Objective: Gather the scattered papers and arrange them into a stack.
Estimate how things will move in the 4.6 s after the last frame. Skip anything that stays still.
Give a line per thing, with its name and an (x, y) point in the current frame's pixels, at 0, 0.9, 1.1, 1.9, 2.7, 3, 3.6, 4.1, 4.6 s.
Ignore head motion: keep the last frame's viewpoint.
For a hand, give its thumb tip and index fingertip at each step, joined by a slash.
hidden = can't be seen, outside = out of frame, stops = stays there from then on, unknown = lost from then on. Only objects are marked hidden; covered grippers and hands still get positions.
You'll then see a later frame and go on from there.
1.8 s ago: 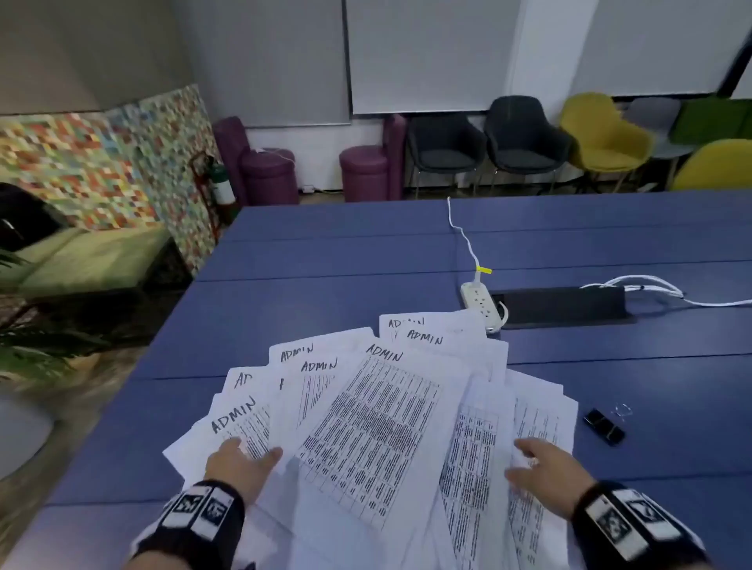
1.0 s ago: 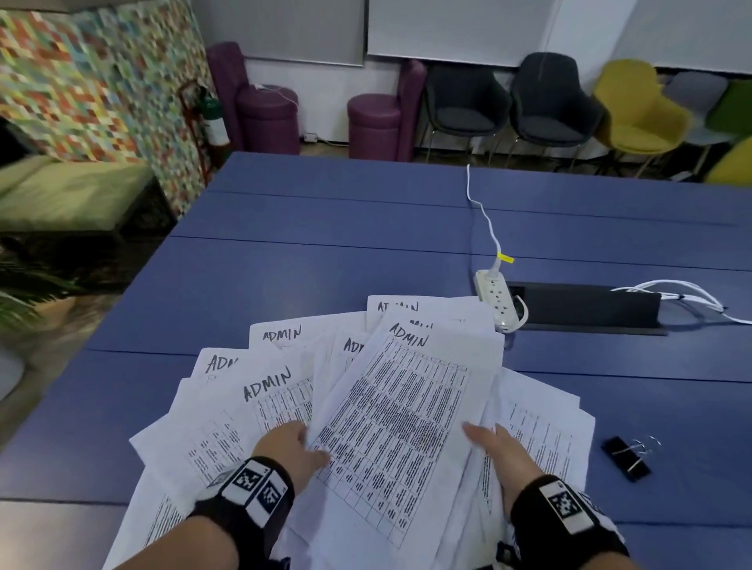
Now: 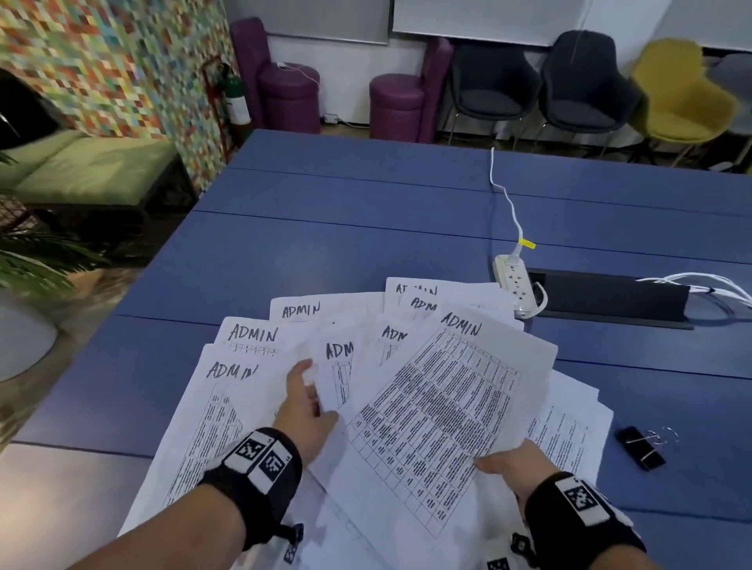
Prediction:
stack of white printed papers marked ADMIN: (405, 429) (414, 437) (398, 441) (416, 407) (360, 421) (370, 420) (358, 436) (368, 441) (369, 443)
left hand: (330, 416)/(313, 361) (288, 377)/(284, 367) (294, 383)/(292, 381) (330, 434)/(329, 410) (293, 464)/(285, 438) (293, 460)/(281, 446) (303, 473)/(299, 454) (299, 426)/(276, 442) (304, 450)/(269, 447)
right hand: (459, 461)/(484, 442) (471, 491)/(485, 491) (453, 464)/(471, 456) (477, 459)/(500, 459) (510, 407)/(529, 403) (474, 405)/(501, 404) (656, 267)/(655, 283) (416, 448)/(428, 436) (536, 483)/(601, 478)

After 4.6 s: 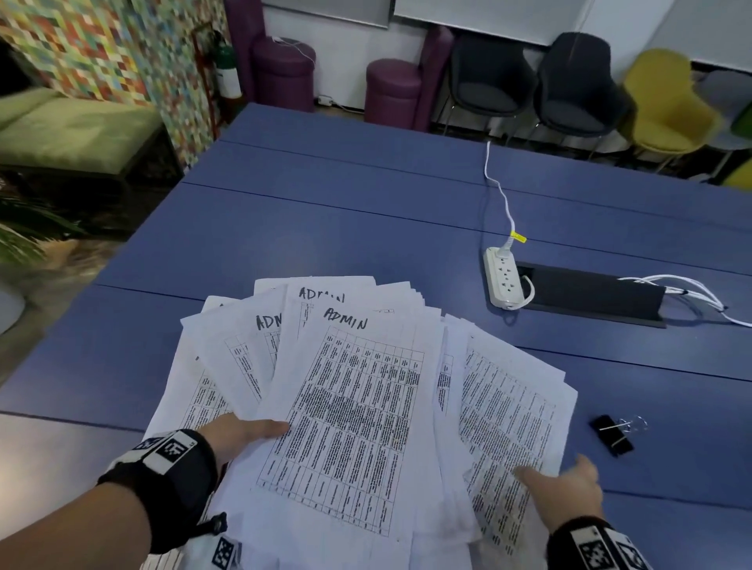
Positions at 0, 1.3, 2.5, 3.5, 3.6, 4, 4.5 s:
stack of white printed papers marked ADMIN: (356, 423) (343, 421) (319, 423) (375, 385) (389, 384) (396, 431) (430, 432)
left hand: (293, 427)/(255, 425) (308, 440)/(283, 432) (281, 454)/(265, 441) (316, 438)/(316, 393) (321, 448)/(328, 395) (360, 452)/(352, 418) (257, 391)/(202, 359)
right hand: (515, 465)/(574, 462) (391, 417)/(412, 396) (586, 292)/(604, 303) (462, 422)/(457, 405) (499, 451)/(461, 419) (453, 449)/(467, 432) (487, 451)/(519, 463)

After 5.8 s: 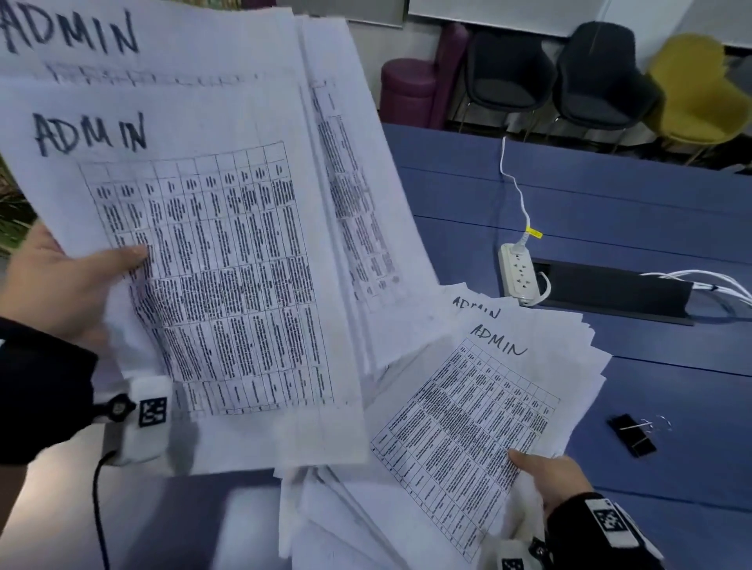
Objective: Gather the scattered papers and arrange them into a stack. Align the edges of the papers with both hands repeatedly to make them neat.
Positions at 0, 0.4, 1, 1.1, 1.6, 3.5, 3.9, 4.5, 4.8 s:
stack of white printed papers marked ADMIN: (441, 429) (396, 407) (396, 423) (395, 426) (395, 420) (427, 386) (417, 353) (408, 365) (401, 361)

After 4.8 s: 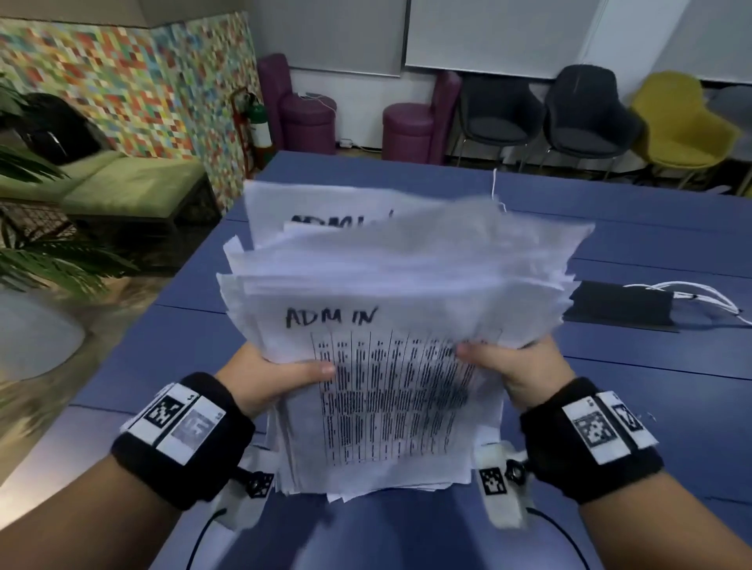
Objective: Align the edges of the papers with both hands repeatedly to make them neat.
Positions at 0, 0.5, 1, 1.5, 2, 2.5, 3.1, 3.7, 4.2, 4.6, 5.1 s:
stack of white printed papers marked ADMIN: (397, 343) (423, 330) (420, 315) (422, 318) (440, 321) (438, 347) (454, 362) (450, 357) (433, 394) (418, 403) (430, 355)
left hand: (331, 389)/(334, 338) (369, 362)/(353, 325) (371, 365)/(364, 298) (357, 316)/(336, 287) (360, 321)/(356, 303) (374, 342)/(362, 313) (382, 315)/(340, 219) (353, 259)/(349, 265) (426, 344)/(409, 279) (392, 313)/(375, 315) (333, 282)/(334, 228)
right hand: (446, 358)/(465, 316) (505, 346)/(561, 301) (537, 240)/(555, 243) (524, 346)/(557, 247) (499, 343)/(511, 292) (502, 440)/(494, 356) (548, 352)/(621, 298) (596, 295)/(587, 279) (552, 299)/(543, 295) (494, 400)/(527, 286) (488, 348)/(491, 329)

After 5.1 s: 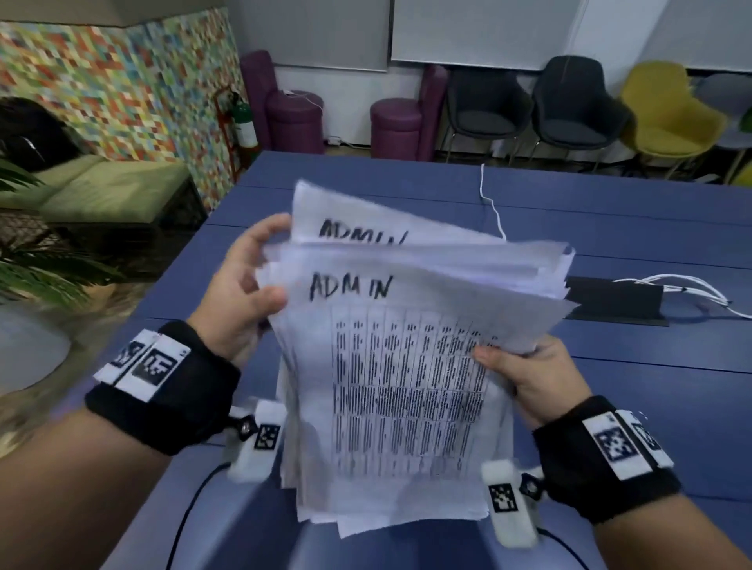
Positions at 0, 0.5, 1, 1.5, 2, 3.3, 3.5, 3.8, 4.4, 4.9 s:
stack of white printed papers marked ADMIN: (409, 370) (442, 314) (429, 366) (404, 368) (434, 362) (413, 384) (412, 391) (411, 399) (398, 393) (397, 394)
left hand: (300, 298)/(305, 237) (375, 382)/(369, 325) (366, 385)/(343, 312) (364, 331)/(362, 341) (359, 355)/(353, 334) (316, 385)/(288, 351) (325, 385)/(291, 347) (299, 338)/(293, 338) (269, 333)/(273, 347) (293, 396)/(260, 333)
right hand: (471, 360)/(475, 337) (507, 360)/(537, 316) (515, 345)/(611, 281) (467, 358)/(539, 221) (517, 334)/(507, 326) (510, 445)/(538, 397) (513, 428)/(530, 388) (533, 415)/(547, 384) (556, 379)/(544, 368) (555, 363)/(553, 375)

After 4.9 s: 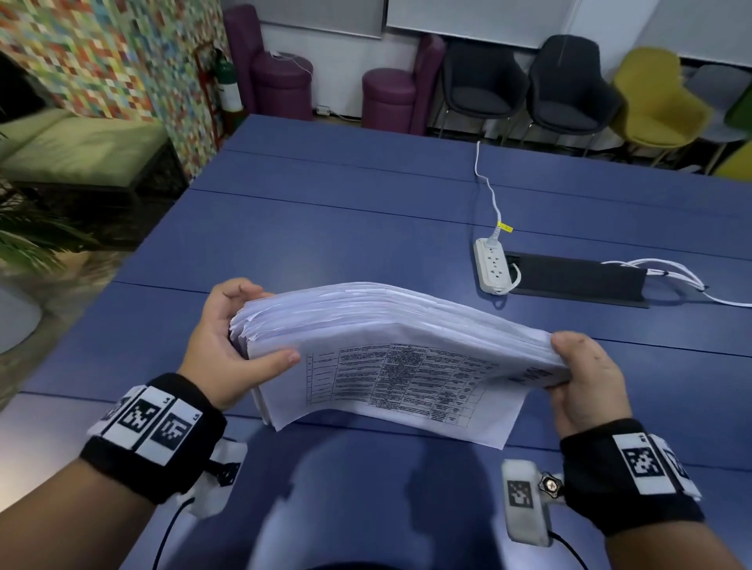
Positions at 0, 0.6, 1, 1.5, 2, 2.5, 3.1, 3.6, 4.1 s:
stack of white printed papers marked ADMIN: (397, 362) (406, 341) (398, 383) (400, 381) (398, 374) (397, 374) (400, 364) (422, 379) (430, 297)
left hand: (293, 362)/(259, 297) (270, 350)/(272, 314) (278, 373)/(286, 353) (281, 350)/(264, 300) (255, 291)/(274, 279) (260, 295)/(273, 294) (307, 310)/(242, 261) (361, 338)/(386, 318) (333, 307)/(331, 280)
right hand: (550, 337)/(549, 348) (526, 394)/(556, 367) (497, 409)/(511, 394) (520, 409)/(539, 380) (560, 369)/(537, 368) (546, 354)/(536, 369) (478, 390)/(493, 373) (479, 370)/(486, 352) (546, 302)/(552, 281)

